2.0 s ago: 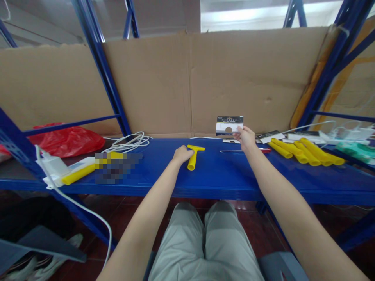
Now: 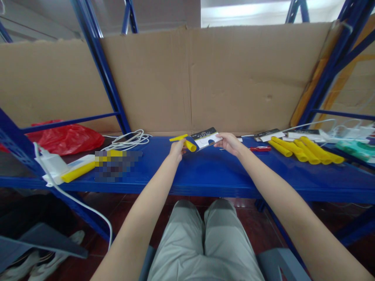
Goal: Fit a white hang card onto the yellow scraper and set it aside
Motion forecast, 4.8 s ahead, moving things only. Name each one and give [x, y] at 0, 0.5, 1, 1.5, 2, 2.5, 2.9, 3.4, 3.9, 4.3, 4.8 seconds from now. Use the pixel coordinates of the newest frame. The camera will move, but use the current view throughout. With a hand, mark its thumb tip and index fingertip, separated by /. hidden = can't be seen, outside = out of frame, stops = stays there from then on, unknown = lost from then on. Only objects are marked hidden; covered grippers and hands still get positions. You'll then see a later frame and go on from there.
yellow T-shaped scraper: [187, 143] [189, 144] [202, 147] [207, 151] [209, 151] [213, 152] [216, 152] [219, 153] [220, 154] [216, 155] [215, 154]
white and black hang card: [206, 138] [198, 145] [198, 143] [199, 140] [200, 139] [202, 138] [203, 138] [205, 139] [204, 142] [200, 142] [199, 144]
left hand: [185, 140]/[186, 139] [189, 139]/[191, 137] [188, 138]/[195, 138] [192, 140]/[193, 141] [186, 135]/[194, 141] [190, 135]/[201, 140] [192, 137]/[195, 137] [197, 134]/[200, 140] [200, 145]/[199, 145] [195, 144]/[194, 142] [193, 145]/[193, 138]
right hand: [215, 136]/[214, 135] [207, 142]/[206, 142] [208, 142]/[209, 141] [208, 140]/[210, 141] [210, 139]/[212, 140] [212, 137]/[215, 139] [212, 136]/[215, 138] [213, 137]/[216, 139] [210, 143]/[208, 140] [205, 151]/[206, 138] [208, 152]/[201, 142]

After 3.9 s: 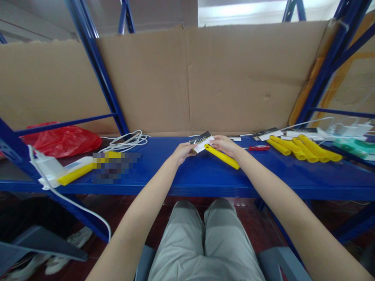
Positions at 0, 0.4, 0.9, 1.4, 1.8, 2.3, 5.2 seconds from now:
yellow T-shaped scraper: [219, 154] [214, 155] [214, 154] [211, 154] [210, 154] [211, 154] hidden
white and black hang card: [203, 142] [198, 142] [198, 144] [194, 141] [192, 140] [196, 138] hidden
left hand: [198, 145]/[198, 145] [193, 144]/[192, 142] [192, 145]/[191, 138] [187, 143]/[185, 135] [184, 142]/[184, 136] [187, 139]/[186, 136] [193, 149]/[195, 142]
right hand: [208, 143]/[207, 140] [204, 151]/[204, 138] [206, 152]/[200, 142] [203, 152]/[195, 146] stops

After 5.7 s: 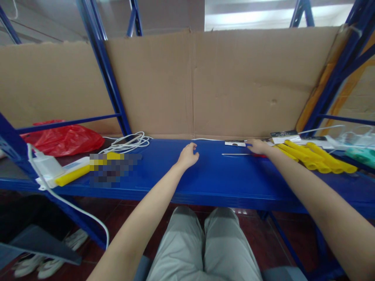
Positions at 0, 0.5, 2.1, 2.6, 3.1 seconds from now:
white and black hang card: [235, 144] [222, 146] hidden hidden hidden
left hand: [196, 153]/[198, 147] [196, 155]/[197, 150] [94, 158]/[98, 160] [124, 158]/[118, 148] unknown

